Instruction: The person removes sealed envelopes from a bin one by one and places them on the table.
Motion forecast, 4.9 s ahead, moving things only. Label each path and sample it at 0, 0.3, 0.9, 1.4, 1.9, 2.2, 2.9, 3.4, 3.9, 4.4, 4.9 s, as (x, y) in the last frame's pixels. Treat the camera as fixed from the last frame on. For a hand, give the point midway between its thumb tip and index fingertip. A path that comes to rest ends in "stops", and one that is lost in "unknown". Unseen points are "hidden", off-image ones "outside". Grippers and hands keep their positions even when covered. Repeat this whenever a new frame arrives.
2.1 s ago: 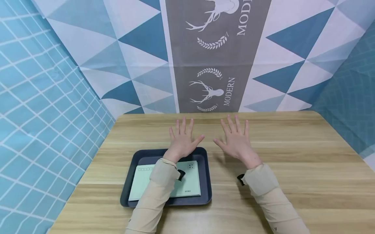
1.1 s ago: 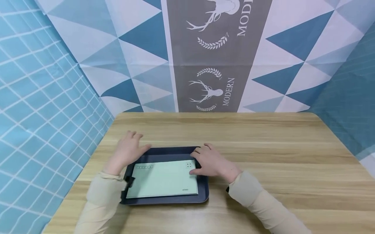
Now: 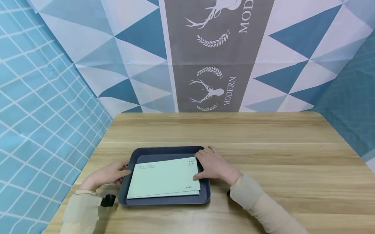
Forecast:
pale green envelope: (165, 177) (166, 174) (166, 168) (168, 162) (170, 152) (169, 150) (169, 131) (176, 124) (179, 120) stops
right hand: (190, 169) (191, 166) (191, 159) (194, 152) (194, 146) (193, 142) (191, 127) (197, 124) (199, 123) stops

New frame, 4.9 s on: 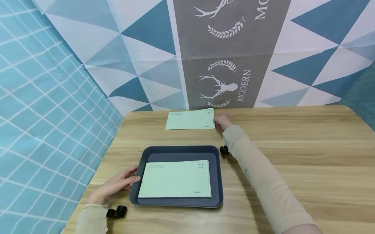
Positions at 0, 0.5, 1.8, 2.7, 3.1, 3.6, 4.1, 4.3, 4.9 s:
pale green envelope: (176, 179) (176, 179) (176, 179) (176, 182) (175, 180) (177, 172) (178, 161) (178, 159) (182, 140)
right hand: (213, 122) (213, 122) (208, 132) (202, 175) (202, 170) (203, 161) (203, 151) (203, 150) (210, 132)

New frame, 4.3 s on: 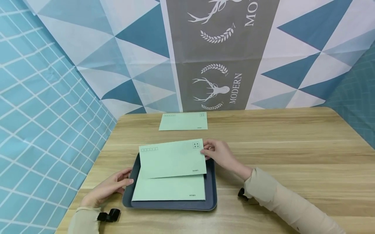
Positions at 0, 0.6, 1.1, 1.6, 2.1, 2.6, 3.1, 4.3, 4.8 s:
pale green envelope: (172, 159) (176, 141) (184, 128) (183, 138) (183, 141) stops
right hand: (197, 151) (204, 133) (207, 124) (205, 136) (205, 142) (206, 142) (206, 141) (195, 173) (197, 178)

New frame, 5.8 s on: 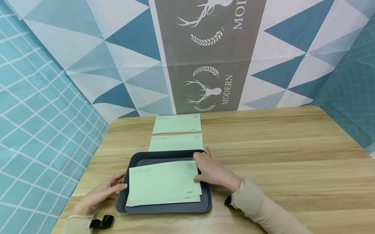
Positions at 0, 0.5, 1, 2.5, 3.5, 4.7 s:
pale green envelope: (164, 183) (164, 178) (168, 175) (194, 137) (217, 120) (229, 119)
right hand: (191, 175) (192, 169) (196, 163) (222, 127) (243, 120) (251, 119)

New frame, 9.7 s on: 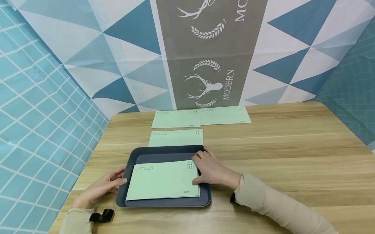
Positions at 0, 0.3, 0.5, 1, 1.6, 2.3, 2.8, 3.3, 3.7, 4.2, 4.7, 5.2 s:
pale green envelope: (164, 180) (164, 180) (164, 179) (164, 178) (164, 172) (171, 164) (182, 148) (191, 137) (199, 132) (213, 124) (230, 118) (232, 127)
right hand: (188, 173) (189, 170) (190, 169) (191, 165) (191, 160) (196, 144) (210, 133) (222, 121) (231, 117) (245, 113) (259, 112) (259, 120)

